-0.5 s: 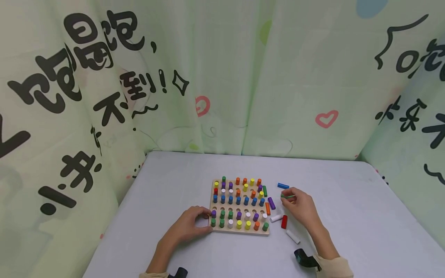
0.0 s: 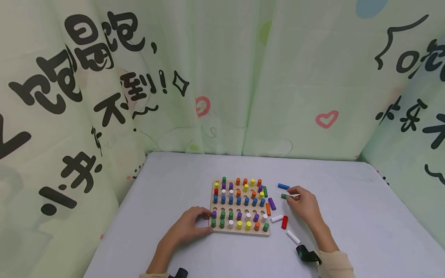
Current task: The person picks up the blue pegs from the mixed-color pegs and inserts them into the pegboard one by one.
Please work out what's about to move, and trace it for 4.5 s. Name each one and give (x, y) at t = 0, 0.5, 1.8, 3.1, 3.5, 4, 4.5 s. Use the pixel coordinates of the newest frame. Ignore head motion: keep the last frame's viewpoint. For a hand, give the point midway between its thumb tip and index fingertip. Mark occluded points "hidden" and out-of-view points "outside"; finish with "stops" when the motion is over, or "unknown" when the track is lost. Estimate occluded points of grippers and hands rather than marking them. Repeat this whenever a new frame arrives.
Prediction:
blue cylindrical peg: (284, 186) (284, 186) (283, 185) (278, 186) (274, 188) (266, 189) (257, 188)
right hand: (292, 194) (293, 190) (291, 186) (284, 188) (281, 189) (273, 189) (264, 190)

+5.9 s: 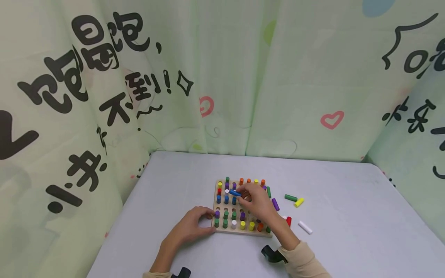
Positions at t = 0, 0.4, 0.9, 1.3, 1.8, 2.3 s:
blue cylindrical peg: (235, 193) (228, 197) (223, 205) (222, 206) stops
right hand: (243, 194) (236, 197) (231, 204) (230, 203) (226, 202) (226, 202)

